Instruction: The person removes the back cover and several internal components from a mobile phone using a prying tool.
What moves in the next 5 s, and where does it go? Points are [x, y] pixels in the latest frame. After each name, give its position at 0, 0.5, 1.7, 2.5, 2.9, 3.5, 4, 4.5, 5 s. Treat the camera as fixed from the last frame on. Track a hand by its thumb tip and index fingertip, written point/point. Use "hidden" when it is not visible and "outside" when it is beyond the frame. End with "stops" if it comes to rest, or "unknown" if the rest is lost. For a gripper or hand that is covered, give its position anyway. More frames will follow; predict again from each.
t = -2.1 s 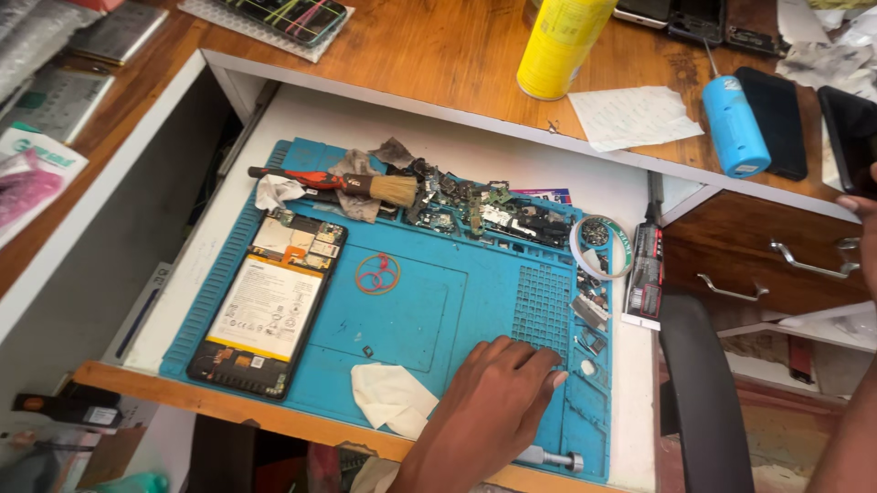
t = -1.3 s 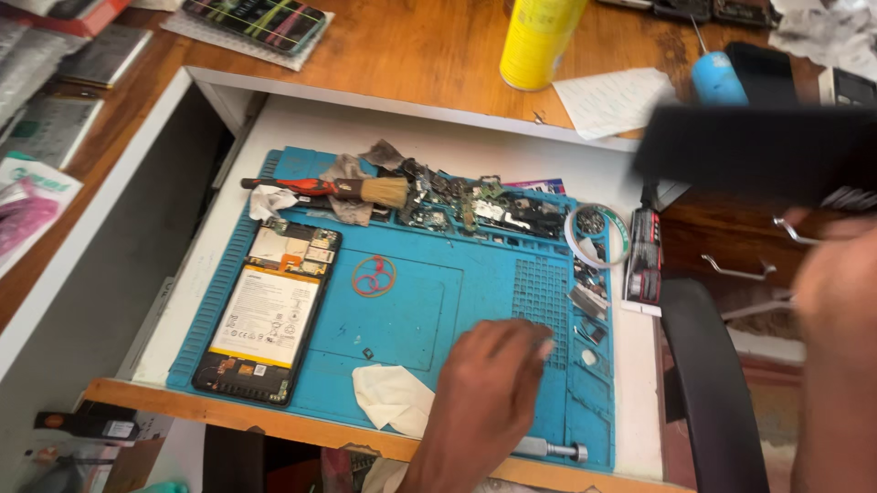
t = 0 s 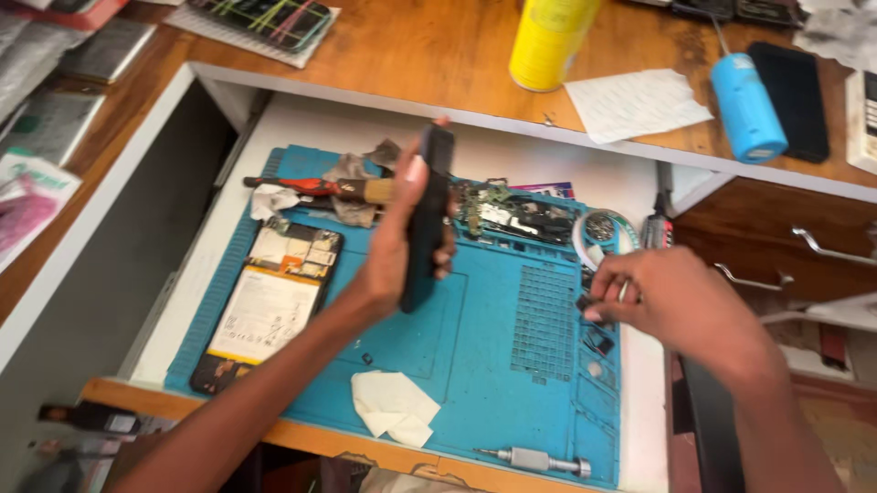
black smartphone: [428, 219] [411, 233] [469, 301] [482, 294] [484, 236] [427, 313] [386, 318] [386, 319] [393, 317]
small flat metal prying blade: [586, 304] [568, 298] [495, 270] [535, 268] [515, 287] [490, 312] [472, 330] [480, 330] [490, 328]
left hand: [407, 168]/[431, 130] [376, 175]/[413, 140] [438, 197]/[462, 219] [472, 246]/[484, 234] [503, 317]/[501, 303] [453, 320]/[434, 284] [432, 313]/[384, 288] [432, 313]/[381, 284] [434, 316]/[392, 287]
right hand: [579, 314]/[594, 298] [568, 314]/[587, 306] [513, 280]/[508, 272] [547, 282]/[542, 268] [575, 258]/[545, 282] [478, 364]/[511, 356] [481, 327]/[476, 334] [493, 334]/[485, 322] [564, 245]/[563, 217]

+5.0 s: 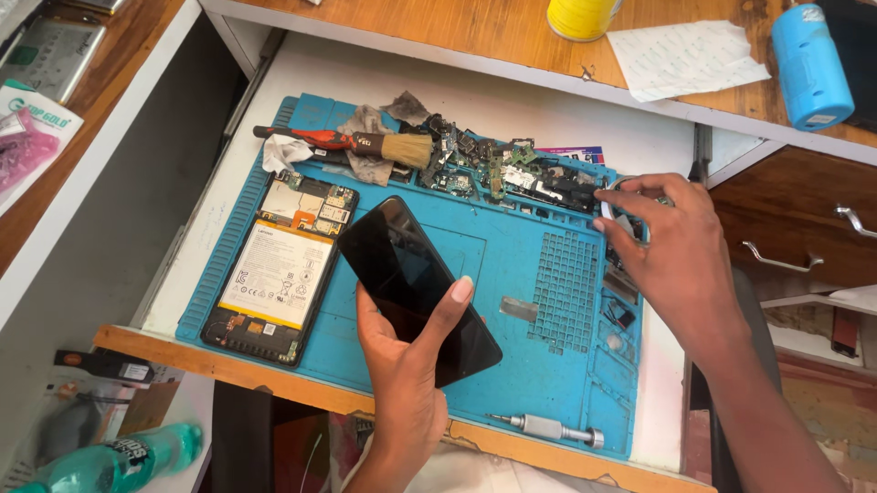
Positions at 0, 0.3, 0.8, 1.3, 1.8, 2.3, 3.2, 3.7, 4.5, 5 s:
dark SIM tray: hidden hidden [601, 213] [508, 322] [532, 300] [515, 353] [597, 205] hidden hidden hidden
black SIM tray frame: hidden hidden hidden hidden hidden hidden hidden hidden [574, 185] [503, 301]
left hand: [463, 292]/[417, 258] [463, 292]/[420, 260] [466, 293]/[422, 258] [493, 321]/[428, 255] [444, 304]/[421, 257] [440, 305]/[417, 253] [459, 299]/[429, 261] [462, 298]/[430, 258] [459, 292]/[432, 258] [439, 293]/[412, 247]
right hand: [602, 225]/[604, 195] [605, 223]/[603, 208] [591, 216]/[590, 213] [527, 321]/[512, 273] [560, 312]/[540, 262] [533, 353]/[532, 329] [582, 216]/[597, 191] [583, 214]/[592, 182] [589, 210]/[596, 198] [524, 321]/[511, 272]

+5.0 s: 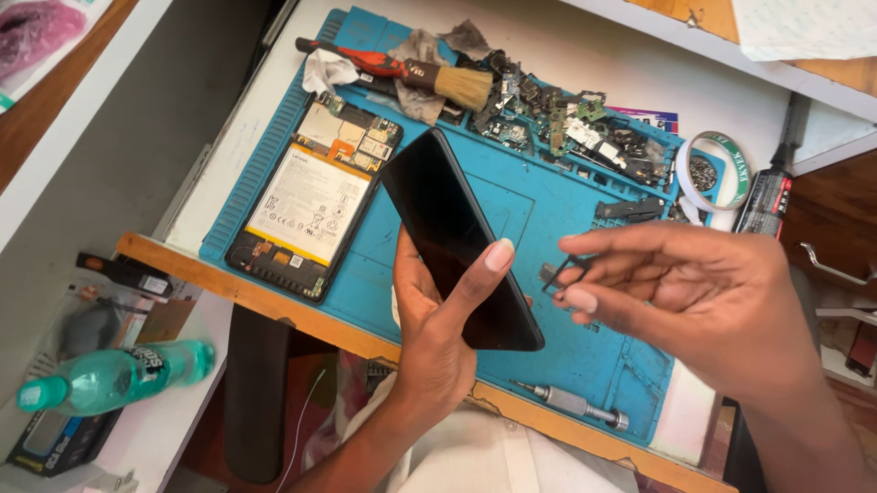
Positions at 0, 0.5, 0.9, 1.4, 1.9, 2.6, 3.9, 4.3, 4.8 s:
black smartphone: [460, 240] [455, 238] [452, 235] [448, 236] [449, 238] [451, 246] [439, 241] stops
black SIM tray frame: [566, 273] [541, 301] [538, 300] [535, 304] [542, 311] [531, 333] [524, 300] [524, 299] [529, 290]
left hand: [501, 255]/[466, 201] [489, 254]/[449, 198] [491, 250]/[449, 194] [496, 252]/[450, 192] [494, 257]/[448, 199] [493, 262]/[452, 203] [511, 248]/[437, 200] [517, 246]/[437, 201] [515, 246]/[428, 198]
right hand: [589, 298]/[579, 241] [573, 302]/[570, 282] [563, 305]/[566, 266] [559, 305]/[566, 276] [566, 313]/[545, 288] [547, 340]/[533, 329] [545, 322]/[530, 294] [539, 313]/[529, 297] [538, 307]/[540, 288]

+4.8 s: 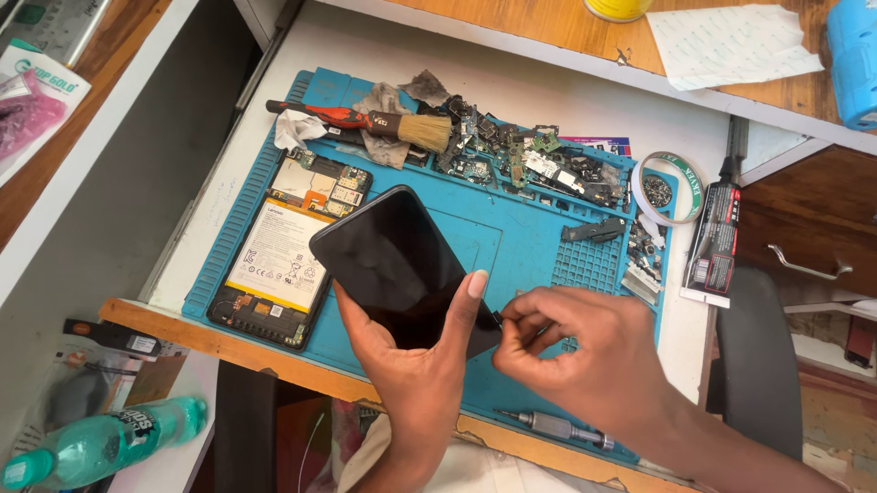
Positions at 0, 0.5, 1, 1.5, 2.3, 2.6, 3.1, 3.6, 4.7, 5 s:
black smartphone: [406, 274] [411, 277] [423, 279] [436, 284] stops
small flat metal prying blade: [528, 300] [528, 300] [528, 300] [528, 300] [522, 320] hidden hidden hidden [649, 168] [636, 172]
black plastic phone part: [592, 231] [592, 231] [592, 231] [592, 231] [592, 231] [590, 235] [597, 234] [637, 171] [601, 148] [583, 172]
left hand: [475, 279]/[394, 239] [477, 282]/[404, 245] [489, 284]/[423, 246] [497, 286]/[434, 242] [496, 289]/[434, 242] [494, 291]/[430, 240] [498, 289]/[436, 239] [488, 285]/[431, 238] [479, 285]/[408, 231] [478, 286]/[406, 234]
right hand: [508, 333]/[508, 315] [507, 329]/[496, 310] [632, 165]/[636, 151] [575, 264]/[576, 259] [554, 321]/[541, 306] [607, 242]/[594, 221] [616, 231]/[617, 229] [623, 171]/[624, 152] [613, 167]/[639, 163] [600, 181]/[626, 177]

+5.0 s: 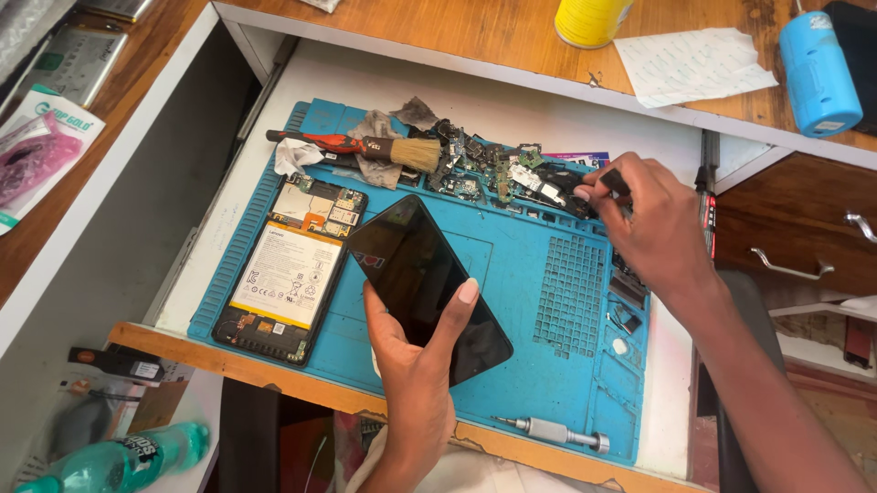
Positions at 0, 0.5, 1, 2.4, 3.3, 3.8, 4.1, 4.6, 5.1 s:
black smartphone: [429, 290] [418, 290] [418, 290] [416, 287] [418, 285] [417, 285] [431, 283] [411, 277] [408, 280]
small flat metal prying blade: [615, 182] [533, 258] [525, 249] [519, 119] hidden hidden hidden [584, 231] [580, 254]
blue-edged SIM tray: hidden hidden hidden hidden [504, 214] [509, 275] [489, 280] [490, 297] [480, 302]
left hand: [468, 293]/[399, 247] [455, 291]/[401, 252] [455, 289]/[401, 254] [448, 288]/[399, 253] [456, 287]/[407, 247] [464, 296]/[352, 237] [487, 300]/[482, 285] [486, 308]/[478, 290] [482, 309]/[474, 306]
right hand: [581, 191]/[606, 187] [535, 266]/[511, 268] [531, 253]/[511, 236] [481, 176]/[490, 165] [510, 217]/[511, 206] [513, 279]/[517, 261] [502, 293]/[507, 276] [494, 328]/[514, 278] [493, 333]/[503, 293]

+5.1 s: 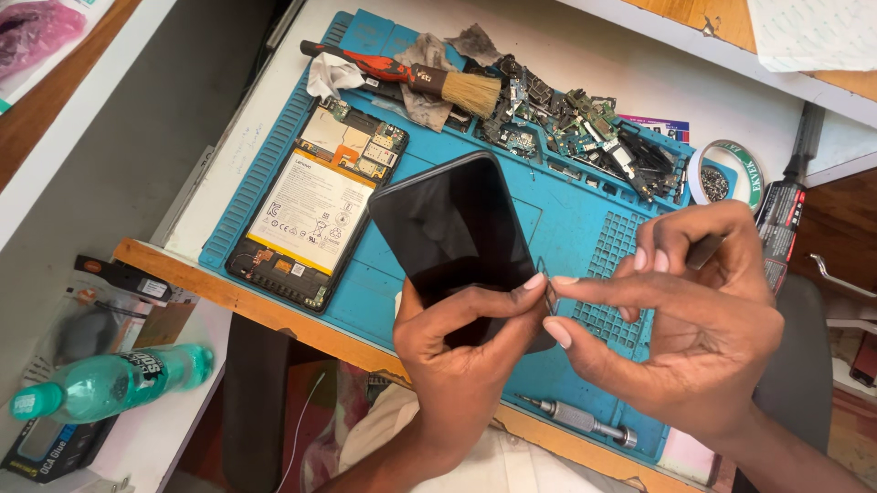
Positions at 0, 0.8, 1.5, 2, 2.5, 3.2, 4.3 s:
black smartphone: [460, 251] [468, 247] [432, 257] [422, 260] [423, 263] [425, 282] [457, 258]
small flat metal prying blade: [703, 251] [679, 197] hidden hidden hidden hidden [607, 248]
blue-edged SIM tray: [547, 288] [580, 260] [555, 299] [549, 297] [552, 322] [526, 370] hidden
left hand: [545, 295]/[538, 291] [545, 284]/[525, 276] [490, 278]/[465, 276] [481, 280]/[456, 280] [487, 292]/[454, 292] [475, 315]/[435, 311] [495, 277]/[469, 278]
right hand: [559, 327]/[581, 283] [636, 256]/[617, 242] [593, 298]/[599, 291] [580, 300]/[585, 293] [586, 341]/[596, 326] [544, 385]/[509, 342] [546, 354]/[547, 322]

